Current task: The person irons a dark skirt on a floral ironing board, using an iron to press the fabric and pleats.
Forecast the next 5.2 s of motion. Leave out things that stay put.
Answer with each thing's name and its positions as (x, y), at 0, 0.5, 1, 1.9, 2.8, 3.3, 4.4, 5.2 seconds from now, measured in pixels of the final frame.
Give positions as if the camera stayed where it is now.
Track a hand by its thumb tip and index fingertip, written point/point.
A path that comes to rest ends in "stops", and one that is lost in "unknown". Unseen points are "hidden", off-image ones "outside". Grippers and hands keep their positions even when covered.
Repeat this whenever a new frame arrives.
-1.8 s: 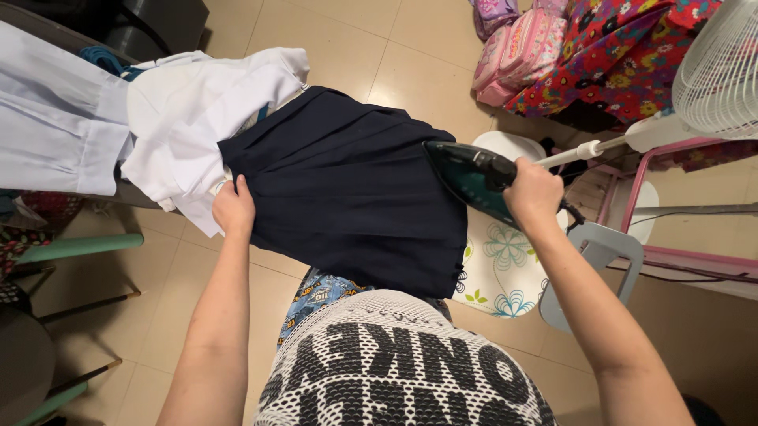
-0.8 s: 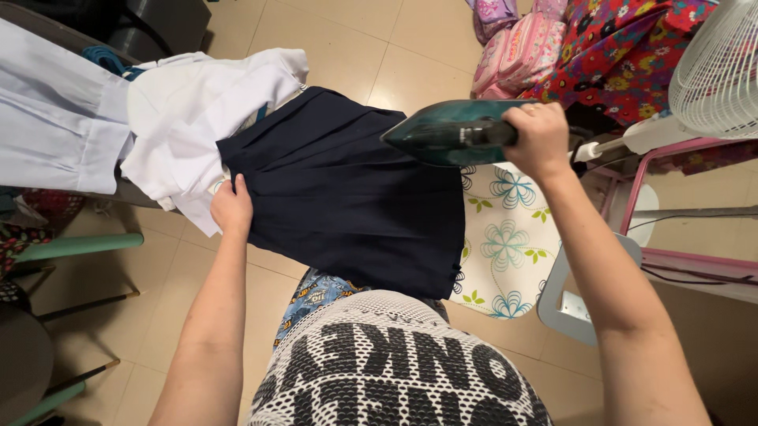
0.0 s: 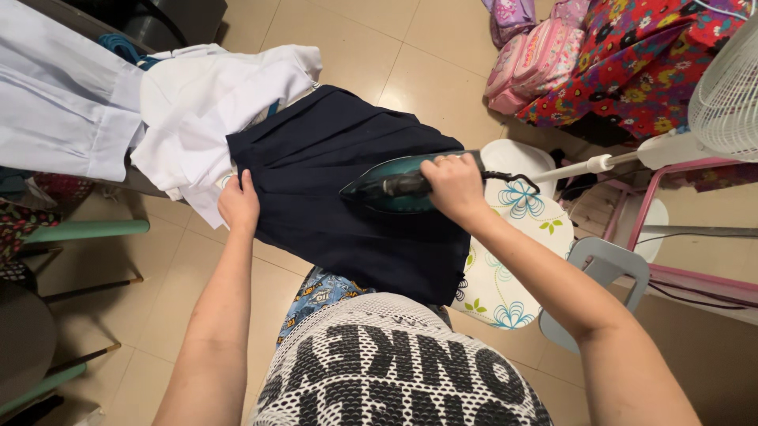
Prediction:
teal and black steam iron: (409, 186) (426, 182) (445, 182) (500, 172) (421, 192) (424, 192) (431, 198) (414, 194)
right hand: (436, 181)/(431, 175) (458, 180)/(454, 172) (478, 180)/(473, 170) (535, 171)/(539, 162) (455, 192)/(453, 183) (460, 201)/(454, 187) (464, 204)/(459, 192) (444, 199)/(441, 189)

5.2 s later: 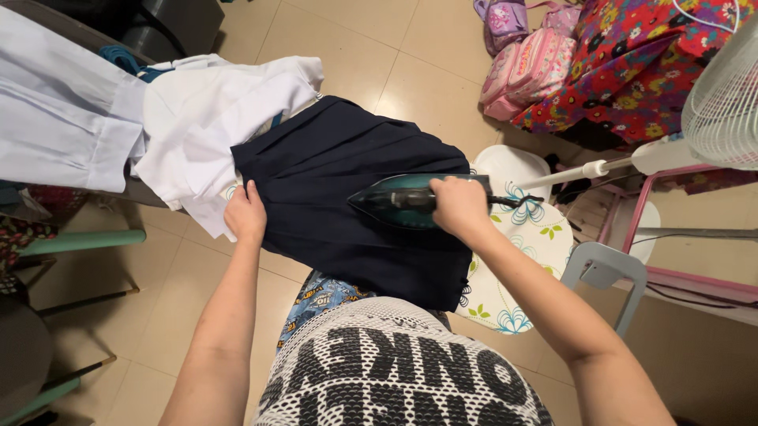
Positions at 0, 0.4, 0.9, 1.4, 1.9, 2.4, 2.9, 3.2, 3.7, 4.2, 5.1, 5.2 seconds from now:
teal and black steam iron: (415, 200) (445, 201) (416, 198) (422, 198) (468, 192) (515, 183) (491, 175) (428, 192) (423, 189) (459, 188) (380, 189) (382, 186)
dark navy pleated skirt: (358, 204) (360, 204) (359, 201) (360, 203) (362, 205) (362, 200) (363, 200) (365, 198) (367, 198) (365, 200) (336, 199) (337, 197)
left hand: (250, 182)/(249, 198) (252, 182)/(250, 198) (252, 181)/(250, 195) (254, 181)/(251, 196) (254, 183)/(251, 198) (253, 184)/(252, 199) (244, 205)/(244, 220) (250, 195)/(245, 210) (265, 200)/(250, 210) (257, 220)/(245, 230) (225, 226)/(221, 231) (224, 227)/(219, 232)
right hand: (444, 205)/(441, 195) (473, 205)/(469, 196) (445, 202)/(443, 193) (447, 203)/(444, 191) (498, 198)/(499, 184) (548, 185)/(544, 170) (536, 185)/(532, 164) (465, 199)/(461, 182) (451, 193)/(456, 181) (488, 189)/(498, 179) (407, 198)/(409, 181) (414, 191)/(411, 179)

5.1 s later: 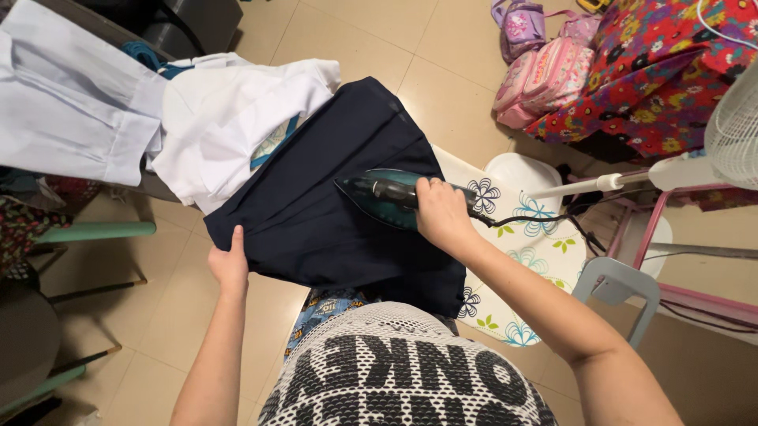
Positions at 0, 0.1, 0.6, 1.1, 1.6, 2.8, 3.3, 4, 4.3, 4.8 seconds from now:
teal and black steam iron: (396, 198) (398, 195) (449, 176) (471, 159) (386, 209) (456, 183) (490, 168) (391, 198) (390, 195) (372, 211)
left hand: (239, 227)/(234, 231) (237, 228)/(232, 233) (240, 227)/(233, 235) (238, 226)/(232, 230) (239, 225)/(233, 231) (243, 225)/(234, 235) (240, 222)/(237, 224) (244, 238)/(239, 241) (253, 247)/(246, 240) (256, 248)/(249, 241)
right hand: (422, 208)/(425, 192) (429, 201)/(427, 189) (471, 184)/(486, 170) (509, 175)/(510, 155) (417, 203)/(405, 194) (488, 169)/(481, 167) (529, 159)/(519, 149) (426, 196)/(413, 184) (427, 195)/(414, 183) (407, 213)/(397, 203)

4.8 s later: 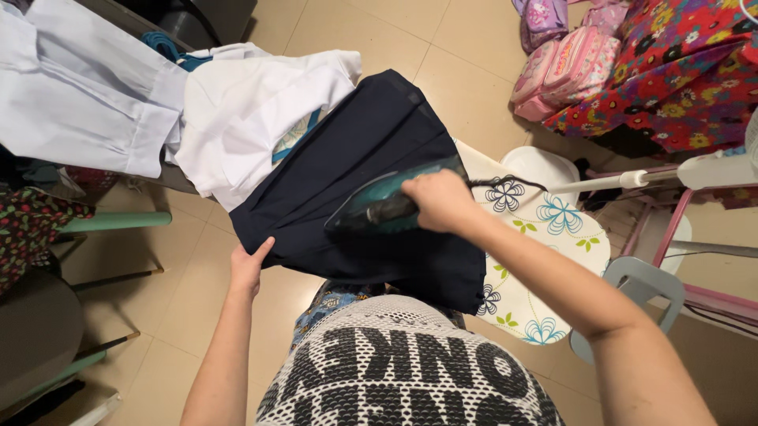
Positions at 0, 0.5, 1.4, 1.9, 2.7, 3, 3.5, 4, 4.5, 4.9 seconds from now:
teal and black steam iron: (390, 205) (386, 214) (386, 212) (386, 212) (394, 205) (430, 180) (489, 160) (468, 155) (394, 201) (425, 176)
left hand: (271, 240)/(264, 233) (260, 232)/(258, 234) (249, 229)/(251, 236) (246, 229)/(250, 237) (247, 230)/(250, 238) stops
right hand: (425, 208)/(415, 197) (419, 214)/(409, 206) (417, 211)/(410, 203) (416, 211)/(409, 203) (424, 204)/(416, 198) (464, 177)/(455, 171) (528, 158)/(518, 144) (514, 164)/(506, 148) (426, 202)/(420, 194) (460, 172)/(455, 165)

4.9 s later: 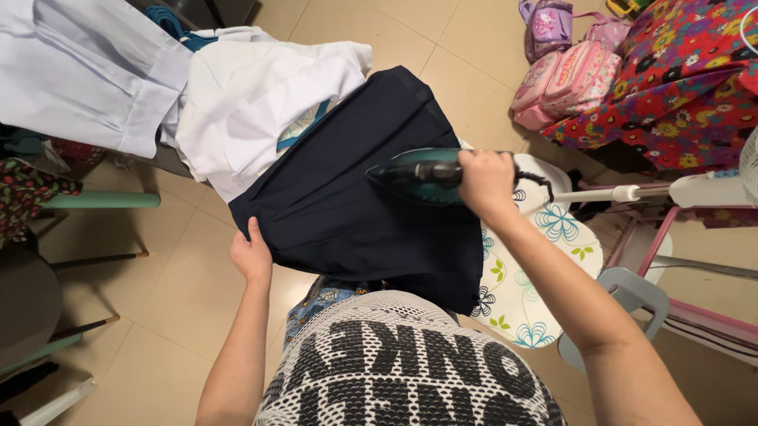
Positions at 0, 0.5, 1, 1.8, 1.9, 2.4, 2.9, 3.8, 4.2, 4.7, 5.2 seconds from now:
teal and black steam iron: (434, 176) (489, 159) (527, 151) (413, 207) (425, 205) (429, 207) (479, 196) (463, 194) (387, 209) (384, 207) (390, 210)
right hand: (469, 174)/(465, 167) (528, 157)/(528, 149) (566, 158)/(566, 147) (447, 203)/(443, 200) (455, 201)/(450, 198) (463, 200)/(457, 198) (516, 195)/(507, 187) (514, 205)/(511, 187) (426, 218)/(415, 201) (419, 211)/(411, 199) (421, 210)/(412, 202)

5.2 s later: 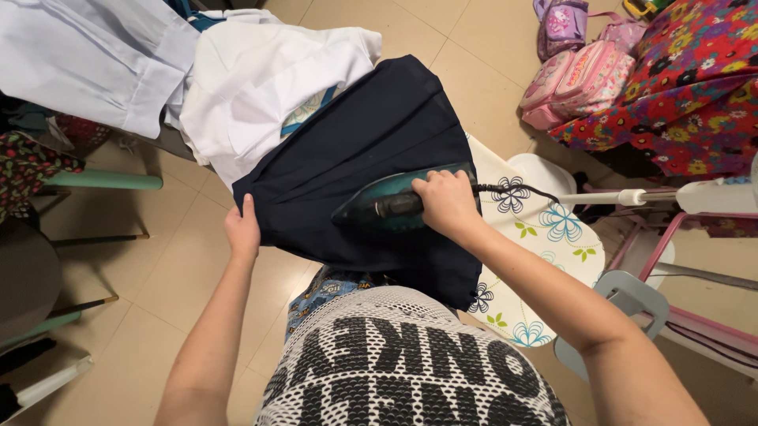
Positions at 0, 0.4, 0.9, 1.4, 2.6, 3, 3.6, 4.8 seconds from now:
teal and black steam iron: (399, 201) (399, 200) (400, 198) (384, 168) (376, 173) (445, 147) (504, 133) (478, 178)
left hand: (248, 195)/(253, 213) (249, 184)/(251, 203) (247, 181)/(251, 200) (244, 183)/(250, 198) (241, 189)/(246, 195) stops
right hand: (431, 203)/(422, 195) (432, 201)/(424, 192) (432, 198)/(424, 191) (420, 172)/(409, 163) (403, 159)/(396, 156) (481, 133)/(475, 131) (545, 127)/(535, 112) (514, 173)/(512, 167)

